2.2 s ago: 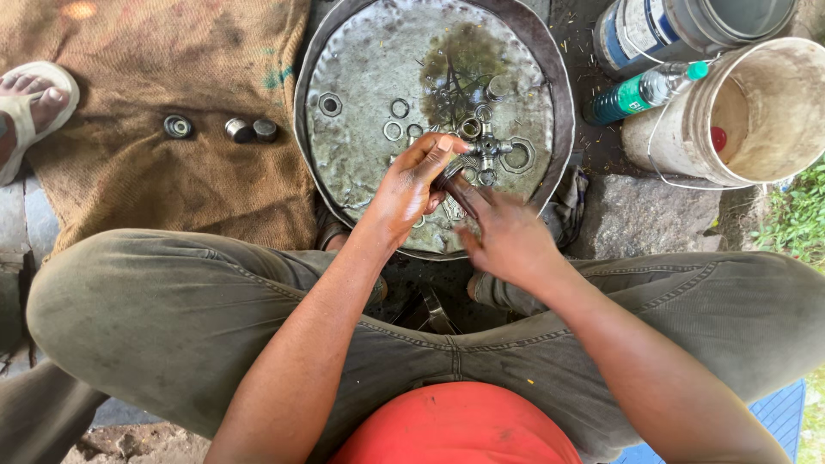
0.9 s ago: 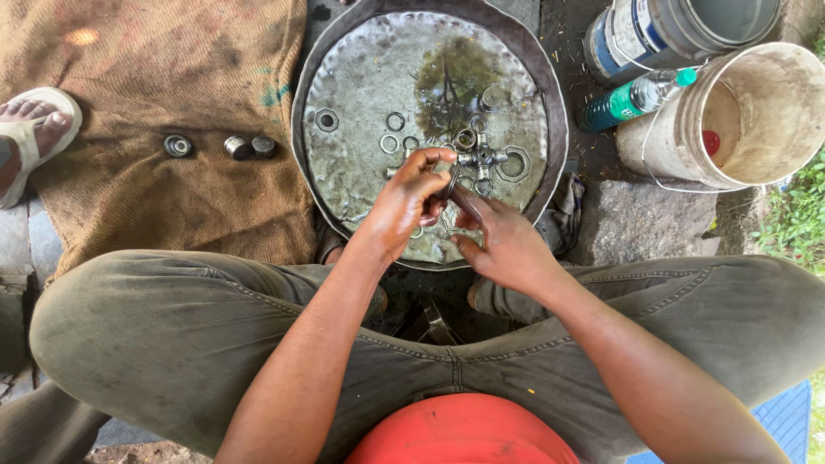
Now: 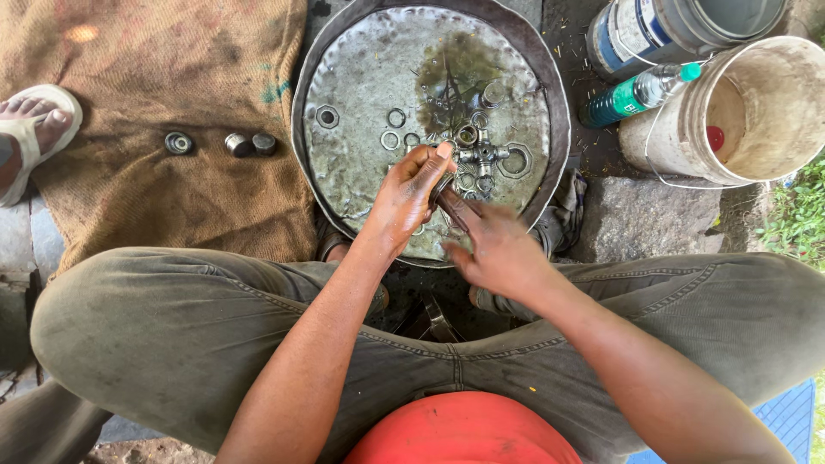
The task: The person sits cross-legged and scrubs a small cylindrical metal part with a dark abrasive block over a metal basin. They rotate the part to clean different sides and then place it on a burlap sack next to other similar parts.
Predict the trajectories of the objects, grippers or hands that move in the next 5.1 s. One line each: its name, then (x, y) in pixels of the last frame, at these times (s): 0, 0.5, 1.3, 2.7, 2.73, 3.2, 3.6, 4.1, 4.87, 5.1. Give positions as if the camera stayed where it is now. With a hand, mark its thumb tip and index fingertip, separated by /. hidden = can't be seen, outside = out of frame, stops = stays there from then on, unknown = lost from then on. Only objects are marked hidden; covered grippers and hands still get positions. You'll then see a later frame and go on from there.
small cylindrical metal bearing cup: (440, 184) (445, 180) (445, 178) (426, 179) (430, 180) (436, 186) (435, 181) (439, 174) (444, 165) (441, 173)
left hand: (443, 147)/(451, 173) (447, 153)/(457, 170) (444, 155)/(455, 150) (432, 157)/(444, 160) (437, 157)/(447, 161) (434, 144)/(446, 174) (424, 142)/(449, 167) (454, 161)/(455, 165) (448, 161)/(458, 151) (455, 157)/(448, 178)
right hand: (444, 245)/(446, 184) (455, 246)/(437, 200) (447, 247)/(435, 195) (428, 250)/(419, 192) (440, 243)/(431, 188) (451, 244)/(443, 190) (449, 256)/(436, 190) (463, 225)/(449, 181) (454, 230)/(449, 179) (461, 235)/(432, 221)

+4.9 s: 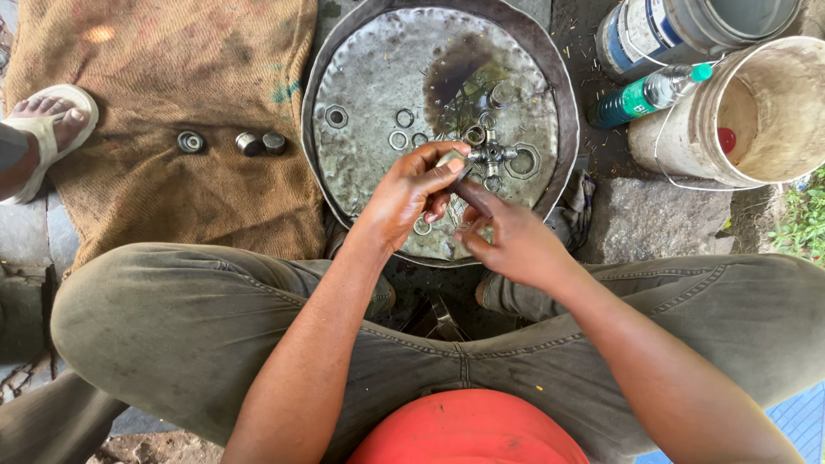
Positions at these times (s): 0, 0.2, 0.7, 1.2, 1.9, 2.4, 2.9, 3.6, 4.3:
small cylindrical metal bearing cup: (452, 166) (449, 175) (448, 180) (450, 168) (452, 184) (447, 190) (445, 174) (452, 170) (448, 181)
left hand: (456, 163)/(466, 153) (463, 158)/(456, 179) (441, 162)/(465, 150) (463, 156)/(464, 165) (453, 162)/(466, 159) (452, 152)/(454, 175) (464, 161)/(461, 163) (452, 153)/(462, 154) (446, 149)/(456, 171)
right hand: (462, 231)/(457, 181) (469, 236)/(440, 222) (453, 247)/(435, 192) (456, 245)/(457, 179) (459, 245)/(437, 201) (448, 259)/(436, 197) (463, 239)/(459, 187) (469, 240)/(451, 186) (452, 238)/(453, 180)

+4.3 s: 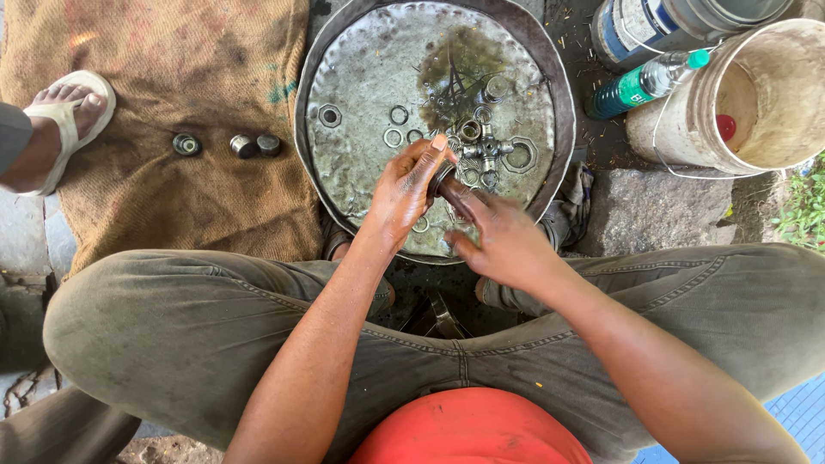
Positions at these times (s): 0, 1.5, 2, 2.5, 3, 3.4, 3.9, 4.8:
left hand: (438, 144)/(449, 166) (454, 152)/(447, 164) (430, 140)/(450, 165) (451, 147)/(445, 170) (439, 147)/(456, 146) (443, 142)/(452, 168) (438, 139)/(450, 171) (454, 151)/(454, 168)
right hand: (447, 235)/(446, 175) (444, 246)/(440, 185) (462, 224)/(449, 171) (441, 253)/(435, 185) (452, 239)/(435, 189) (452, 254)/(434, 188) (453, 245)/(426, 193) (449, 245)/(436, 185)

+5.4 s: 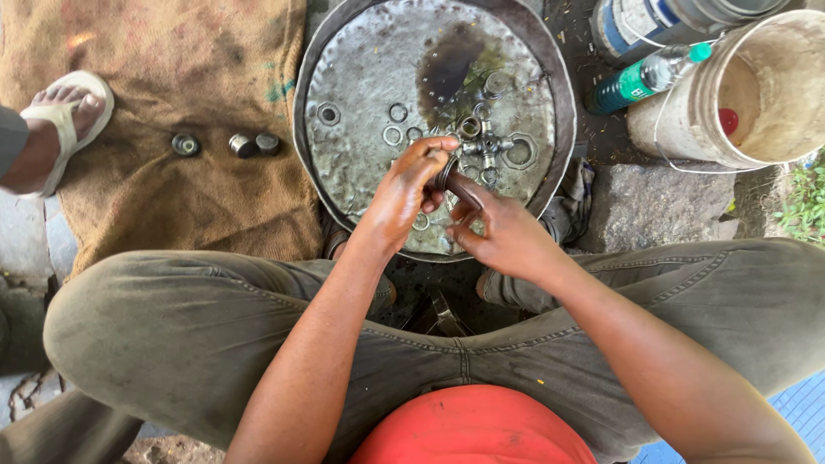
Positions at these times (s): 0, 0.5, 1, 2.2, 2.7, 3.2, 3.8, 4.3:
left hand: (446, 150)/(455, 147) (447, 143)/(443, 172) (439, 150)/(455, 148) (450, 145)/(446, 168) (433, 135)/(447, 172) (448, 149)/(455, 153) (436, 140)/(447, 160) (449, 160)/(458, 142)
right hand: (449, 232)/(447, 173) (439, 255)/(432, 185) (457, 237)/(428, 193) (441, 249)/(435, 184) (453, 244)/(426, 194) (446, 237)/(440, 175) (450, 235)/(447, 177) (444, 243)/(433, 191)

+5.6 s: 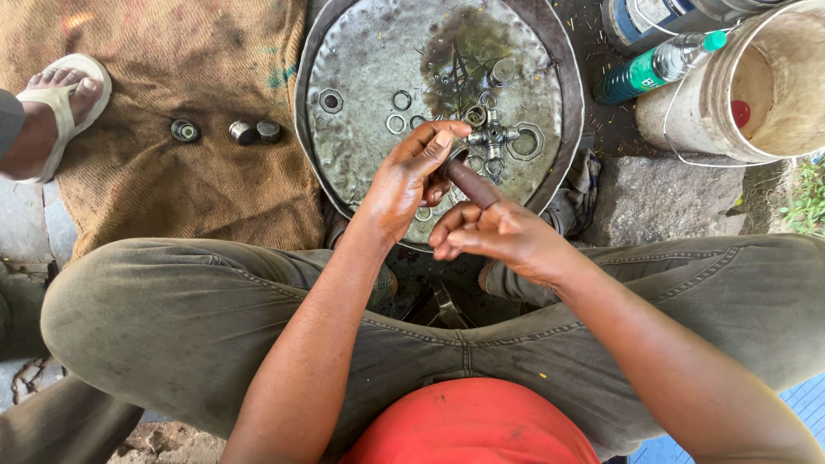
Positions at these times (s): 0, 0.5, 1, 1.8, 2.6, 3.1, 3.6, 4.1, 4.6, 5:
left hand: (446, 132)/(466, 135) (442, 127)/(459, 144) (453, 136)/(460, 143) (459, 141)/(464, 136) (457, 137)/(465, 134) (450, 128)/(455, 153) (459, 141)/(458, 143) (442, 135)/(451, 141) (452, 152)/(462, 125) (463, 142)/(456, 154)
right hand: (458, 238)/(442, 169) (449, 241)/(434, 171) (450, 237)/(447, 167) (448, 231)/(439, 166) (450, 228)/(440, 166) (455, 231)/(455, 170) (452, 220)/(453, 156) (443, 242)/(436, 168) (464, 220)/(440, 174) (467, 229)/(435, 183)

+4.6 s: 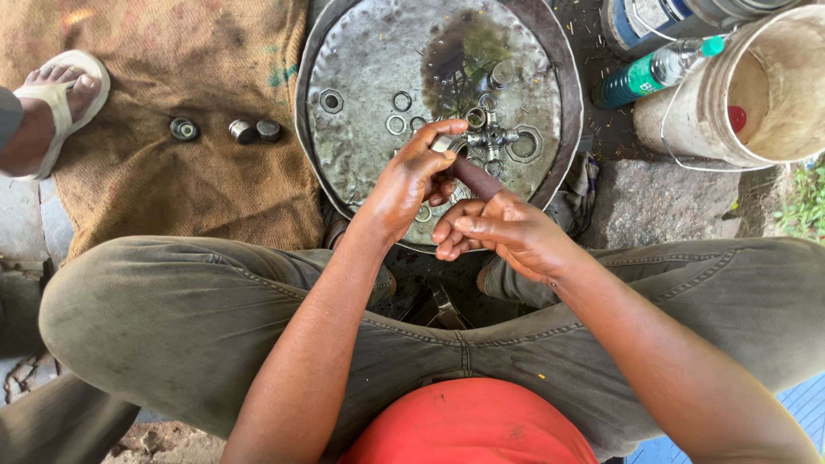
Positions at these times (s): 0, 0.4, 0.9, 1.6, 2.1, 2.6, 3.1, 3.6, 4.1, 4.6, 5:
left hand: (453, 154)/(463, 127) (465, 144)/(457, 156) (450, 131)/(466, 128) (452, 135)/(461, 141) (460, 138)/(464, 138) (452, 134)/(470, 131) (457, 135)/(448, 156) (450, 139)/(459, 133) (458, 135)/(451, 155) (451, 137)/(459, 142) (457, 139)/(467, 136)
right hand: (465, 221)/(441, 176) (468, 230)/(436, 184) (456, 233)/(442, 169) (445, 244)/(444, 168) (465, 227)/(442, 175) (456, 228)/(453, 164) (466, 220)/(455, 166) (452, 227)/(457, 160) (455, 241)/(438, 175) (451, 238)/(434, 172) (458, 232)/(441, 171)

